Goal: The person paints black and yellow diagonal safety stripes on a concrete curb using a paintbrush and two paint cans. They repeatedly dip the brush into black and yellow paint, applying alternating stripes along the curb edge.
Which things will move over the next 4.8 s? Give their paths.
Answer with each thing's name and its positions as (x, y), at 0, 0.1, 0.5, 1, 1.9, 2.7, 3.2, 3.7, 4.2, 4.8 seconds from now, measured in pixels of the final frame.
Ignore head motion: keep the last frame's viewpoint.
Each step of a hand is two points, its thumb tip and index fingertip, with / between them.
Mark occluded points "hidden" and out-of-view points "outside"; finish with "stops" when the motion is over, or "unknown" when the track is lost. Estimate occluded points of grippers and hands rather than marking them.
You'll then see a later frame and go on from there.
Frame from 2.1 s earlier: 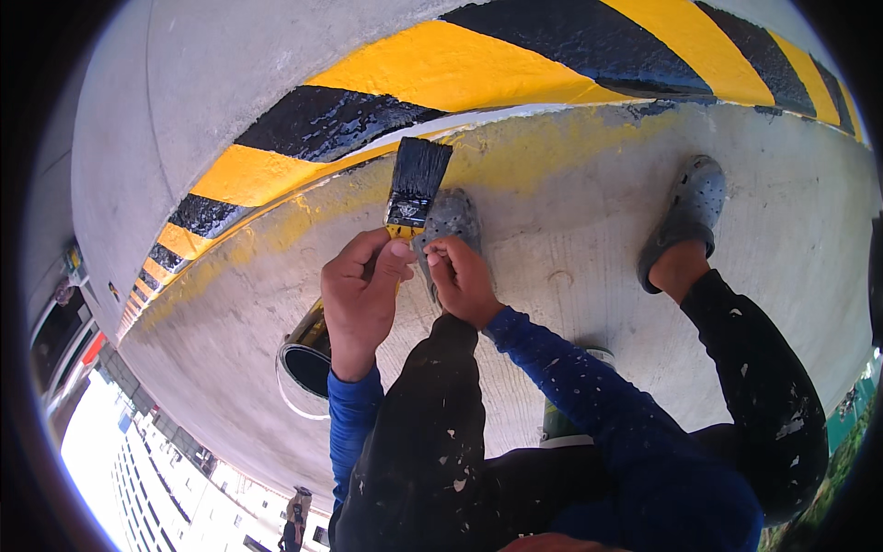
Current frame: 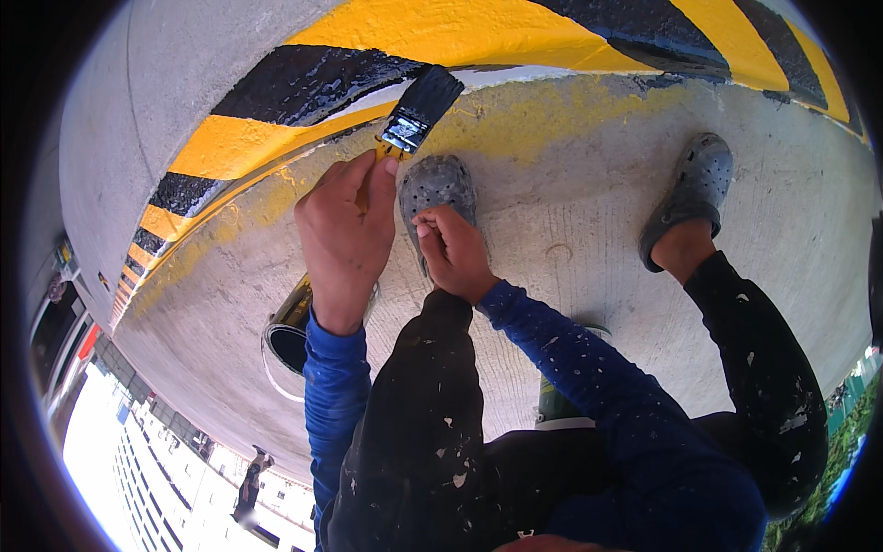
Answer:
paintbrush with yellow handle: (402, 135) (402, 137) (409, 141) (405, 137) (396, 139) (421, 196) (505, 156) (527, 121) (544, 115) (562, 112)
left hand: (389, 165)/(377, 159) (388, 167)/(376, 160) (391, 171)/(380, 163) (390, 167)/(380, 161) (383, 169)/(370, 164) (419, 225)/(420, 206) (451, 228)/(442, 207) stops

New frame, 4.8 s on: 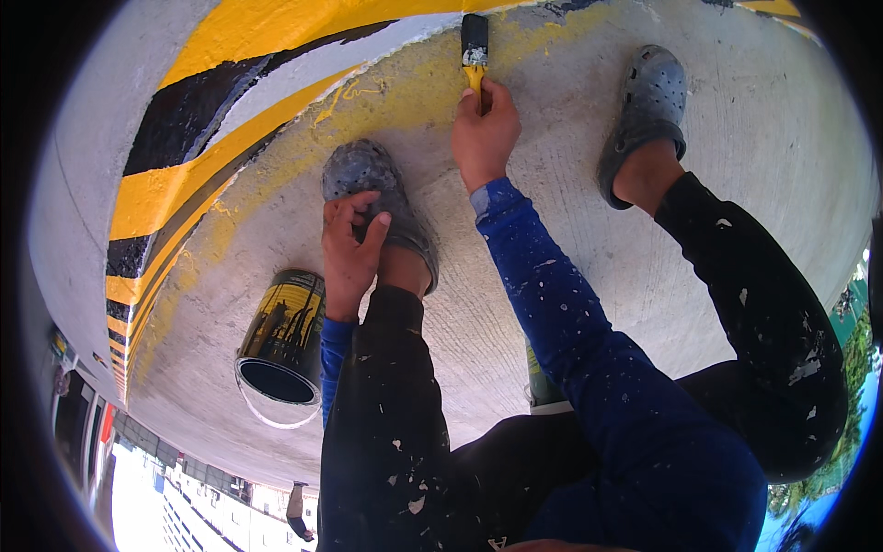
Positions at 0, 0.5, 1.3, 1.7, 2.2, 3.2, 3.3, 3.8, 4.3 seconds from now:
paintbrush with yellow handle: (475, 62) (468, 59) (459, 60) (455, 59) (449, 61) (397, 110) (382, 144) (222, 329) (296, 415)
left hand: (386, 218)/(375, 196) (386, 218)/(375, 197) (385, 217)/(375, 197) (385, 217)/(375, 197) (385, 219)/(374, 196) (387, 221)/(377, 196) (385, 222)/(373, 196) (240, 334)/(254, 307) (305, 432)/(303, 430)
right hand: (468, 94)/(477, 83) (462, 90)/(475, 76) (456, 91)/(465, 77) (454, 92)/(463, 76) (450, 93)/(457, 76) (423, 132)/(422, 111) (405, 163)/(401, 137) (296, 322)/(270, 297) (353, 267)/(337, 257)

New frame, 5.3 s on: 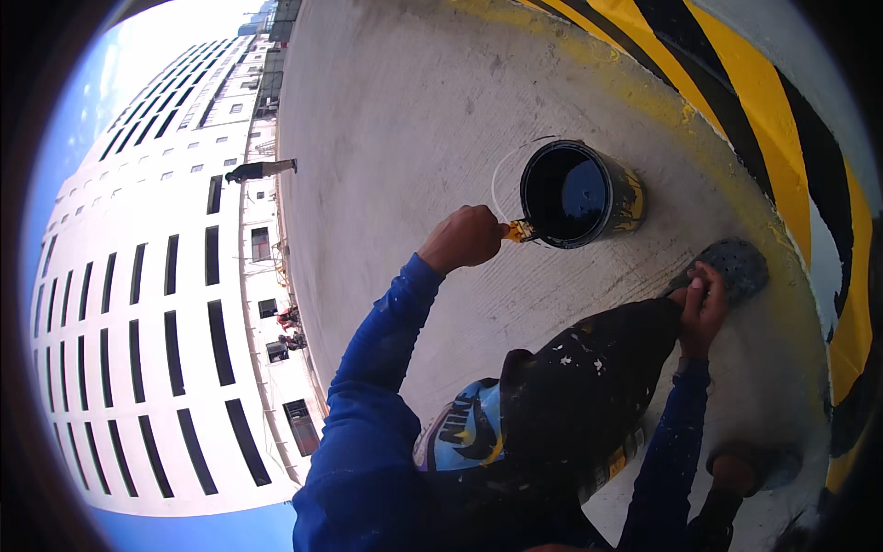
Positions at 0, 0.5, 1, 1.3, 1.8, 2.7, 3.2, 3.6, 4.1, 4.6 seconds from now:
paintbrush with yellow handle: (521, 230) (501, 216) (518, 219) (645, 232) (759, 305) (797, 332) (798, 326) (799, 324) (799, 320) (799, 316)
left hand: (490, 236)/(487, 238) (462, 233)/(466, 232) (514, 233)/(523, 250) (642, 248)/(647, 254) (723, 291)/(733, 269) (698, 291)/(703, 281) stops
right hand: (697, 280)/(698, 265) (698, 283)/(699, 267) (688, 279)/(689, 267) (662, 287)/(675, 259) (735, 307)/(747, 304) (781, 332)/(785, 334) (780, 326)/(786, 330) (780, 325)/(786, 327) (782, 322)/(786, 324) (782, 318)/(786, 320)

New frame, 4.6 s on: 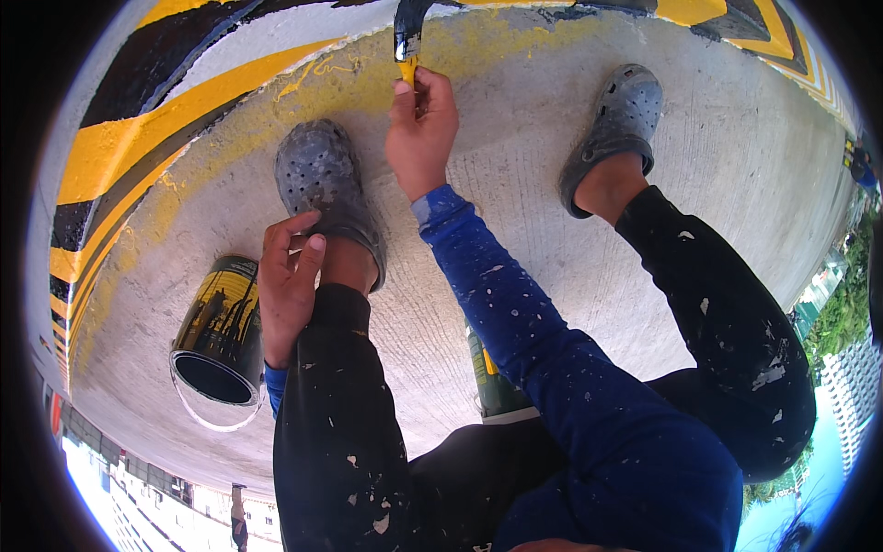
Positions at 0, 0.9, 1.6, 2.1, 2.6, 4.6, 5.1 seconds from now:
paintbrush with yellow handle: (407, 52) (392, 55) (381, 57) (373, 57) (362, 58) (372, 61) (363, 61)
right hand: (398, 85)/(407, 76) (384, 87)/(394, 77) (373, 89)/(384, 78) (365, 91)/(375, 79) (357, 96)/(367, 82) (362, 95)/(369, 86) (352, 94)/(363, 82)

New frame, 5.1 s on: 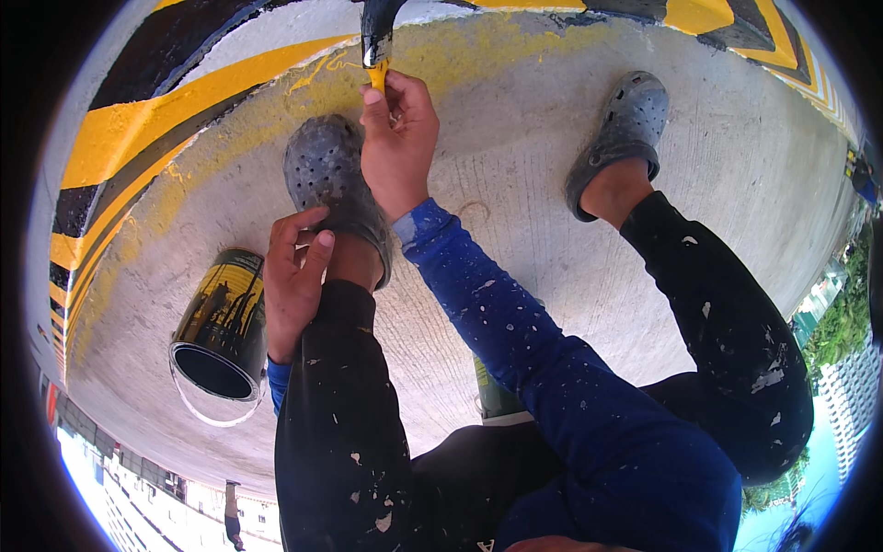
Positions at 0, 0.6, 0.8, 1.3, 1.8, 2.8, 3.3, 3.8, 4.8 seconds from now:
paintbrush with yellow handle: (377, 58) (364, 61) (364, 64) (465, 67) (477, 56) (484, 51) (485, 52) (475, 51) (451, 58)
right hand: (365, 90)/(375, 79) (359, 94)/(366, 81) (357, 101)/(365, 87) (452, 100)/(465, 91) (475, 85)/(487, 77) (483, 83)/(496, 73) (484, 82)/(495, 72) (478, 83)/(488, 71) (460, 90)/(470, 79)

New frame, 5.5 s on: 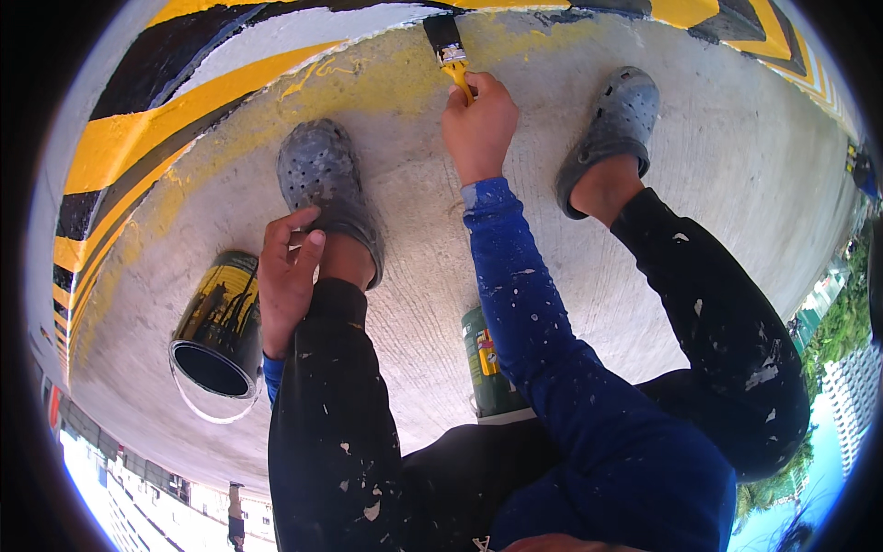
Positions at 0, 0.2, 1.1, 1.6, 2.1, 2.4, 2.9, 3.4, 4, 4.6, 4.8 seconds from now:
paintbrush with yellow handle: (451, 59) (399, 66) (412, 64) (429, 58) (204, 244) (145, 359) (179, 353) (207, 347) (202, 339) (196, 330) (181, 321)
left hand: (318, 233)/(313, 212) (319, 234)/(315, 212) (318, 234)/(313, 212) (318, 234)/(314, 213) (352, 205)/(344, 179) (350, 184)/(345, 162) (356, 184)/(351, 167) (359, 151)/(361, 140) (347, 166)/(350, 152) (362, 146)/(364, 136) (366, 155)/(368, 147)
right hand: (451, 92)/(460, 82) (412, 95)/(419, 83) (426, 88)/(435, 78) (437, 85)/(446, 74) (253, 231)/(217, 218) (157, 366)/(156, 361) (214, 377)/(212, 366) (186, 326)/(195, 323) (205, 370)/(206, 362) (175, 311)/(175, 299) (165, 305)/(162, 288)

